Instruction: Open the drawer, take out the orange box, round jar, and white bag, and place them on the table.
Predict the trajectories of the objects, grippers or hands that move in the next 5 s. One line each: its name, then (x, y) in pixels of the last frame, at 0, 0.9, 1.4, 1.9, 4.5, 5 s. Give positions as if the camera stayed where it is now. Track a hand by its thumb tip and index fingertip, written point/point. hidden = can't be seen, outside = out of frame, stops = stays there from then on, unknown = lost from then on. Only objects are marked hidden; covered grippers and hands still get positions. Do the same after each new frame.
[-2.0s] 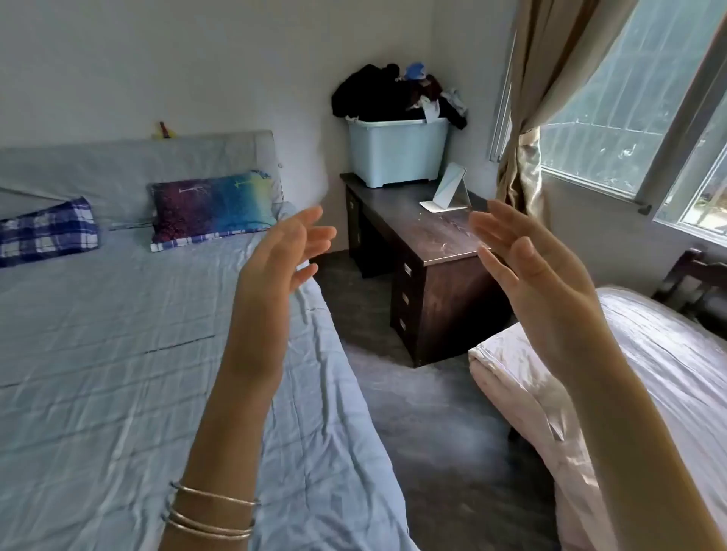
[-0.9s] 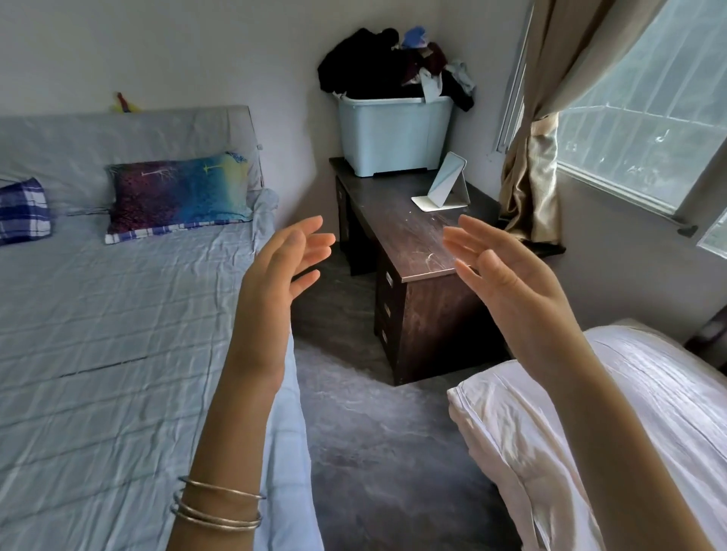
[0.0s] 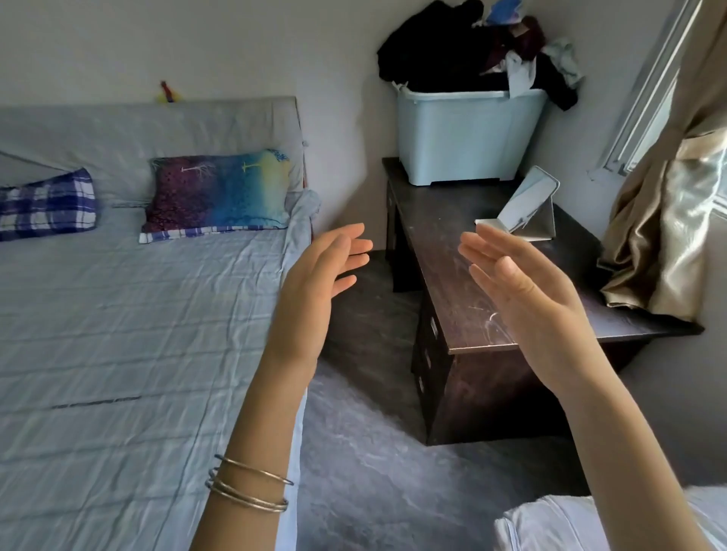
dark wooden drawer: (434, 327) (434, 327) (434, 327) (434, 327) (417, 326) (404, 329)
left hand: (345, 233)/(370, 224) (316, 183)/(330, 183) (343, 197)/(354, 198) (380, 183)/(388, 188) unknown
right hand: (496, 266)/(471, 230) (380, 186)/(383, 186) (378, 193)/(385, 198) (407, 179)/(412, 187) (401, 308)/(414, 319) (382, 310)/(394, 321)

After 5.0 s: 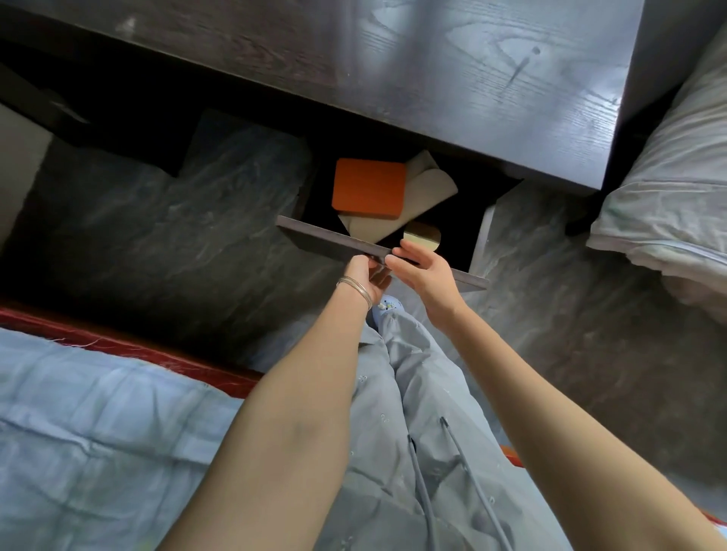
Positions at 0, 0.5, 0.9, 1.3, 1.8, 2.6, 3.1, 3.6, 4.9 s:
orange box: (369, 187) (369, 187) (371, 193) (376, 200) (378, 198) (417, 29) outside stops
clear round jar with shiny lid: (421, 236) (421, 236) (421, 236) (421, 236) (421, 236) (421, 236) (421, 236) (421, 236) (487, 50)
right hand: (385, 261)/(398, 243) (394, 216)/(402, 209) (367, 189)/(383, 189) (381, 180)/(410, 182) (394, 189)/(420, 193) (439, 26)/(472, 22) outside (432, 201)/(427, 193) (496, 34)/(517, 29)

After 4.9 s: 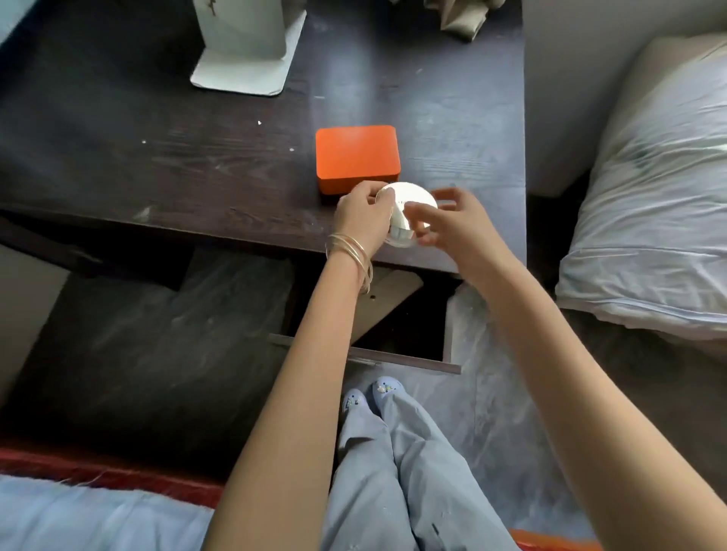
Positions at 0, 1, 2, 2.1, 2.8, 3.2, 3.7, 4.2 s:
clear round jar with shiny lid: (404, 211) (374, 133) stops
white pouch with snap button: (384, 295) (384, 295) (365, 303) (362, 317) (443, 177) (434, 190) stops
left hand: (388, 190)/(393, 193) (345, 265)/(365, 269) (350, 289)/(337, 303) (342, 308)/(325, 325) (415, 196)/(408, 198) (341, 278)/(356, 285) (345, 265)/(328, 257) (345, 275)/(337, 272)
right hand: (405, 207)/(421, 198) (366, 274)/(363, 269) (379, 289)/(389, 286) (374, 304)/(388, 299) (473, 175)/(466, 166) (395, 252)/(385, 249) (345, 275)/(348, 274) (346, 280)/(351, 279)

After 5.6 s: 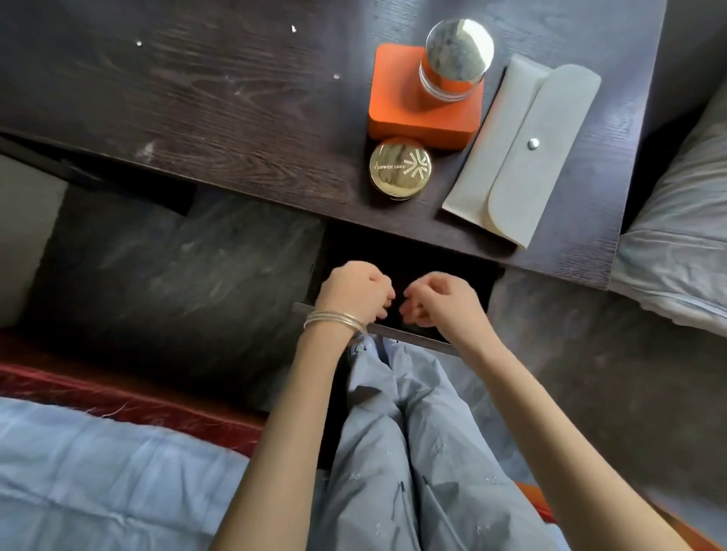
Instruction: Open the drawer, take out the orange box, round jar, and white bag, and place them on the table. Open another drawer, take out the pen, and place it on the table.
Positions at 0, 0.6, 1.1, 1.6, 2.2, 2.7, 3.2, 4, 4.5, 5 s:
dark wooden drawer: (401, 295) (407, 291) (408, 255) (390, 261) (390, 261) (390, 261) hidden hidden hidden hidden
left hand: (380, 284)/(394, 297) (384, 333)/(383, 341) (423, 279)/(400, 243) (361, 270)/(354, 249) (62, 283)/(56, 261) outside outside outside outside outside
right hand: (414, 289)/(403, 296) (402, 335)/(398, 348) (409, 267)/(411, 258) (355, 266)/(369, 239) (60, 263)/(70, 211) outside outside outside outside outside

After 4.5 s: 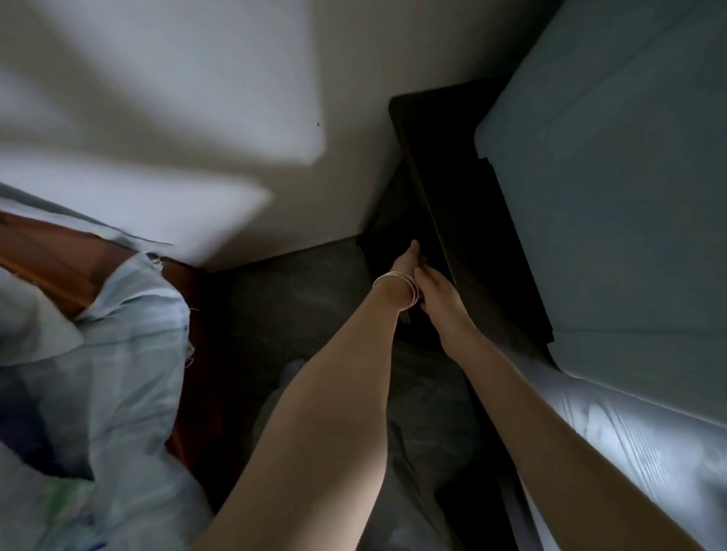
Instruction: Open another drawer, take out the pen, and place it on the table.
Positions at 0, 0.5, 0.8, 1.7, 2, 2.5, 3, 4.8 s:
dark wooden drawer: (423, 259) (424, 262) (423, 259) (349, 286) (338, 288) stops
black pen: hidden hidden hidden (324, 272) (324, 272) (324, 272) (391, 338) (603, 447)
left hand: (421, 240)/(436, 257) (415, 249)/(440, 262) (412, 248)/(431, 262) (308, 264)/(310, 293) (283, 282)/(263, 273) (302, 302)/(313, 298) (395, 343)/(392, 336) (325, 313)/(322, 312)
right hand: (415, 267)/(415, 254) (411, 259)/(413, 253) (410, 261)/(411, 253) (350, 315)/(358, 301) (349, 314)/(359, 303) (341, 321)/(354, 313) (379, 378)/(382, 372) (351, 332)/(351, 324)

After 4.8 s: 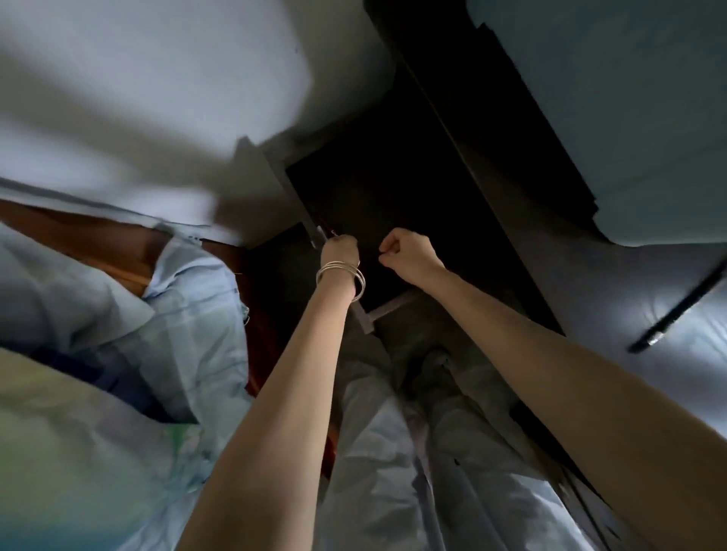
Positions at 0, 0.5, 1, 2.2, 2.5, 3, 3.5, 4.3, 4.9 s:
dark wooden drawer: (361, 222) (361, 222) (361, 222) (361, 222) (361, 222) (361, 222) (357, 220) (427, 174) (443, 162)
red pen: (323, 233) (323, 233) (368, 204) (702, 279) (690, 277) stops
left hand: (353, 245)/(351, 248) (360, 224)/(352, 228) (367, 214)/(370, 208) (681, 281)/(684, 264) (573, 273)/(585, 258) (334, 257)/(334, 241) (317, 236)/(316, 235) (417, 166)/(431, 183) (427, 137)/(441, 155)
right hand: (381, 257)/(380, 250) (348, 240)/(347, 240) (369, 234)/(366, 235) (693, 296)/(696, 314) (596, 304)/(594, 307) (355, 264)/(352, 256) (309, 258)/(309, 258) (404, 189)/(401, 189) (430, 182)/(451, 174)

